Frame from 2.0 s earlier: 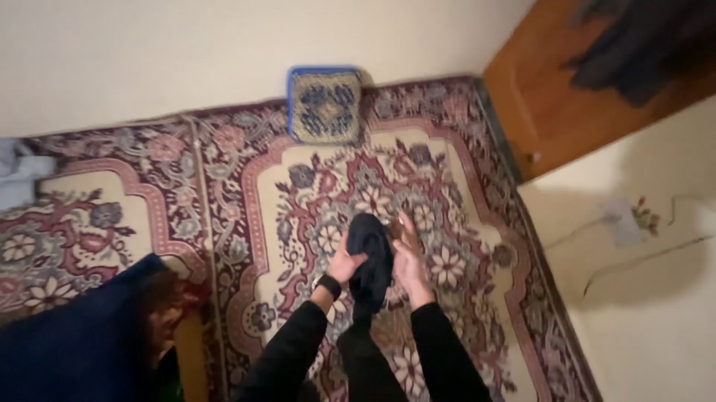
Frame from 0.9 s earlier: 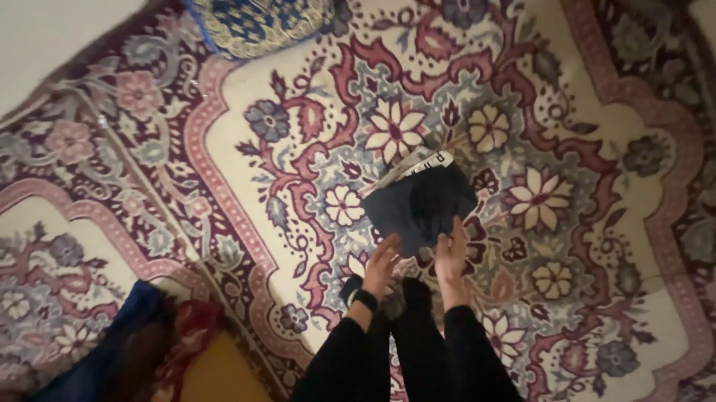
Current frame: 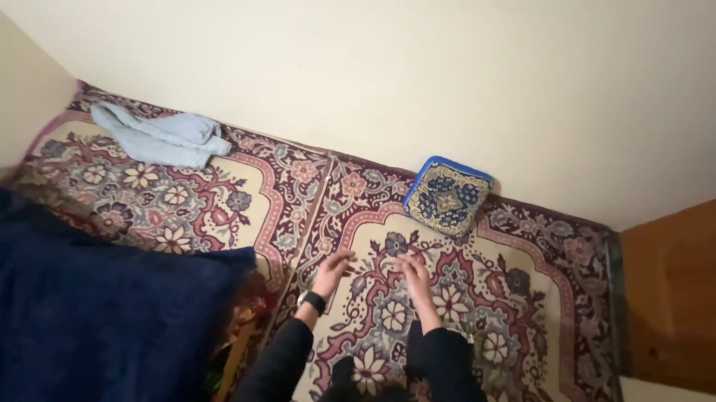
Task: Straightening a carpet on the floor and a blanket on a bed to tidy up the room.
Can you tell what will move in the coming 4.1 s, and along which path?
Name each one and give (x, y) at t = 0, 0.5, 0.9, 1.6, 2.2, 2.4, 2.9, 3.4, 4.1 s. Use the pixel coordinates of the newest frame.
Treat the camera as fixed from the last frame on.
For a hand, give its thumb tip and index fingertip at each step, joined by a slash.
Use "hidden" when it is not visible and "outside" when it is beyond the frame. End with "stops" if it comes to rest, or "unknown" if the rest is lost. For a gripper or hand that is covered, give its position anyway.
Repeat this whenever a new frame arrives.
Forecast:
small white scrap: hidden hidden hidden hidden (347, 162) (329, 148) (263, 153) (224, 347) outside
left hand: (349, 259)/(355, 250) (338, 219)/(343, 211) (354, 198)/(357, 193) (329, 185)/(331, 176) (347, 165)/(347, 161) (332, 146)/(330, 141) (265, 153)/(262, 150) (228, 343)/(220, 346) outside
right hand: (401, 260)/(397, 253) (395, 230)/(395, 218) (378, 202)/(381, 195) (377, 202)/(378, 202) (350, 163)/(348, 154) (332, 150)/(331, 142) (273, 154)/(252, 145) (226, 342)/(216, 349) outside

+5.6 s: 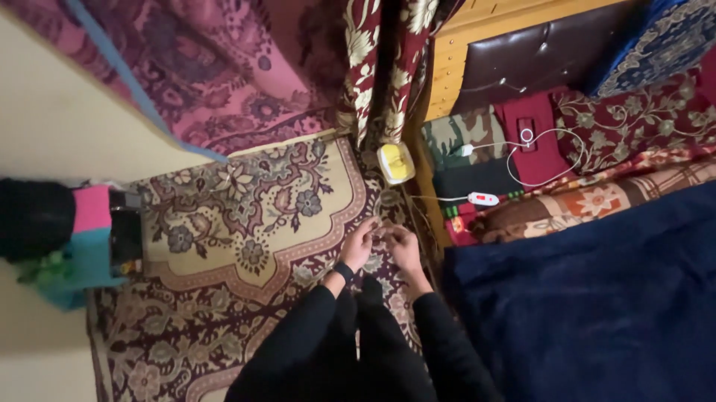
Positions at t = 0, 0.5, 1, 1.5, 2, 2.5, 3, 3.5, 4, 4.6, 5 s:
left hand: (368, 233)/(377, 214) (370, 195)/(373, 187) (363, 183)/(371, 179) (365, 186)/(373, 182) (335, 194)/(341, 187) (205, 215)/(206, 204) (119, 328)/(110, 316) outside outside outside outside
right hand: (385, 234)/(379, 232) (401, 175)/(398, 173) (388, 166)/(388, 167) (396, 167)/(399, 159) (355, 195)/(355, 183) (212, 204)/(206, 206) (111, 325)/(103, 334) outside outside outside outside

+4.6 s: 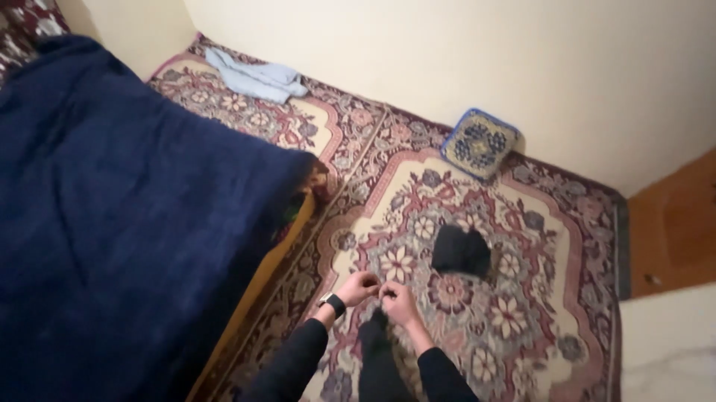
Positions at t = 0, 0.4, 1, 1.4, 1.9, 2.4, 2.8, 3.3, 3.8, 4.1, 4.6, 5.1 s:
blue and gold patterned cushion: (480, 144) (480, 144) (480, 144) (480, 144) (486, 142) (493, 140) (496, 125) (486, 178) (460, 240) (451, 323) outside outside
left hand: (379, 288)/(381, 285) (400, 187)/(401, 183) (461, 114)/(462, 111) (481, 105)/(482, 104) (481, 132)/(485, 127) (485, 125)/(482, 126) (495, 121)/(491, 125) (492, 155)/(489, 158) (490, 211)/(504, 227) (498, 300)/(528, 336) outside outside
right hand: (386, 295)/(378, 297) (407, 186)/(402, 187) (467, 103)/(463, 101) (492, 93)/(489, 90) (501, 120)/(503, 116) (491, 136)/(483, 139) (501, 124)/(492, 132) (482, 184)/(481, 188) (474, 252)/(468, 241) (456, 342)/(450, 322) outside outside

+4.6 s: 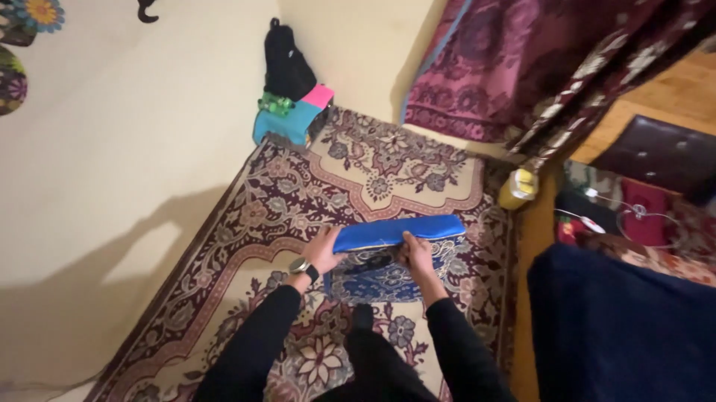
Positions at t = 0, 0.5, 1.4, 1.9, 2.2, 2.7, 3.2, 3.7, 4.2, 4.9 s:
blue and gold patterned cushion: (395, 254) (343, 157) (221, 174) (217, 166) (217, 166) hidden hidden hidden hidden hidden
left hand: (347, 256)/(342, 224) (313, 182)/(297, 167) (219, 213)/(205, 209) (287, 154)/(288, 148) (355, 151)/(362, 145) (451, 308)/(457, 316) outside outside outside outside
right hand: (405, 230)/(407, 247) (348, 147)/(353, 158) (229, 176)/(236, 177) (291, 148)/(291, 156) (363, 145)/(361, 148) (466, 335)/(460, 332) outside outside outside outside

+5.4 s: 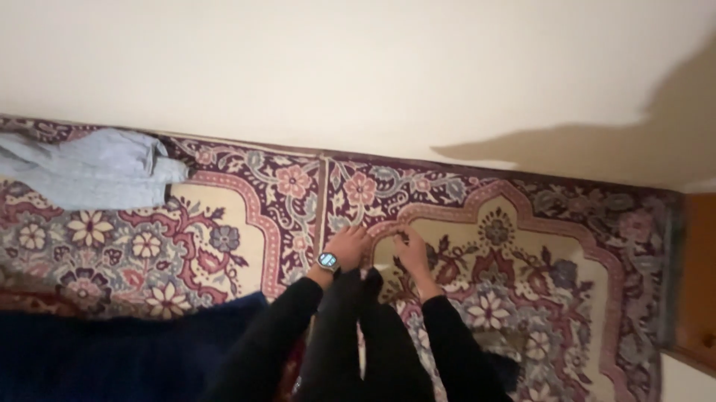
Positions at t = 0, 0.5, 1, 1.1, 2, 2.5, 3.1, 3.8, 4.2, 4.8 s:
large maroon and cream floral carpet: (492, 307) (492, 307) (424, 214) (426, 218) stops
maroon and cream floral carpet: (134, 240) (134, 240) (134, 240) (134, 240) (278, 203) (270, 202) (273, 202) (271, 196) (287, 191) (295, 190)
left hand: (367, 252)/(371, 236) (340, 176)/(341, 168) (339, 184)/(339, 169) (335, 201)/(337, 194) (342, 165)/(347, 152) (338, 182)/(337, 177) (332, 176)/(333, 167) (336, 167)/(340, 155) (361, 174)/(367, 163) (379, 185)/(385, 170)
right hand: (396, 234)/(395, 226) (363, 173)/(363, 168) (373, 176)/(372, 166) (372, 186)/(370, 168) (382, 168)/(383, 156) (381, 190)/(379, 186) (387, 167)/(389, 164) (379, 170)/(381, 158) (400, 182)/(402, 162) (395, 181)/(395, 169)

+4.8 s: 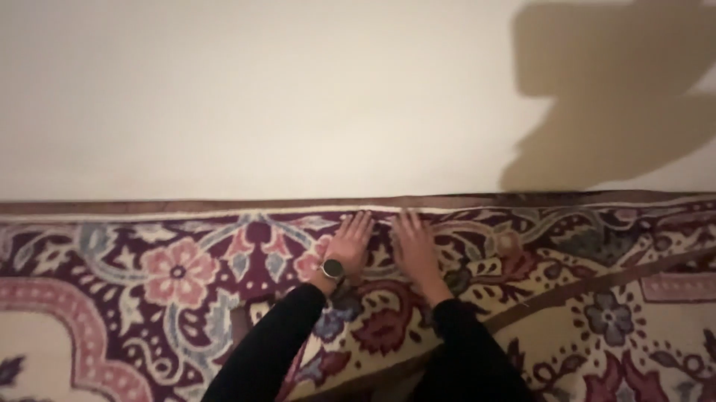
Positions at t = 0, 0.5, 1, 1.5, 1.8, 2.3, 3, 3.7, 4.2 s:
large maroon and cream floral carpet: (526, 329) (526, 329) (526, 329) (526, 329) (526, 329) (568, 398) (534, 349) (486, 314) (455, 299)
maroon and cream floral carpet: (129, 313) (52, 368) (21, 369) (2, 370) (14, 363) (104, 332) stops
left hand: (366, 252)/(373, 221) (274, 256)/(265, 223) (243, 230)/(235, 206) (210, 217)/(212, 207) (250, 241)/(246, 217) (387, 371)/(397, 333) (348, 211)/(347, 207) (325, 246)/(322, 207) (282, 212)/(283, 194)
right hand: (396, 241)/(392, 217) (333, 241)/(333, 217) (272, 243)/(258, 212) (261, 214)/(253, 202) (322, 227)/(313, 206) (415, 282)/(424, 263) (412, 262)/(408, 245) (380, 234)/(368, 211) (366, 213)/(364, 192)

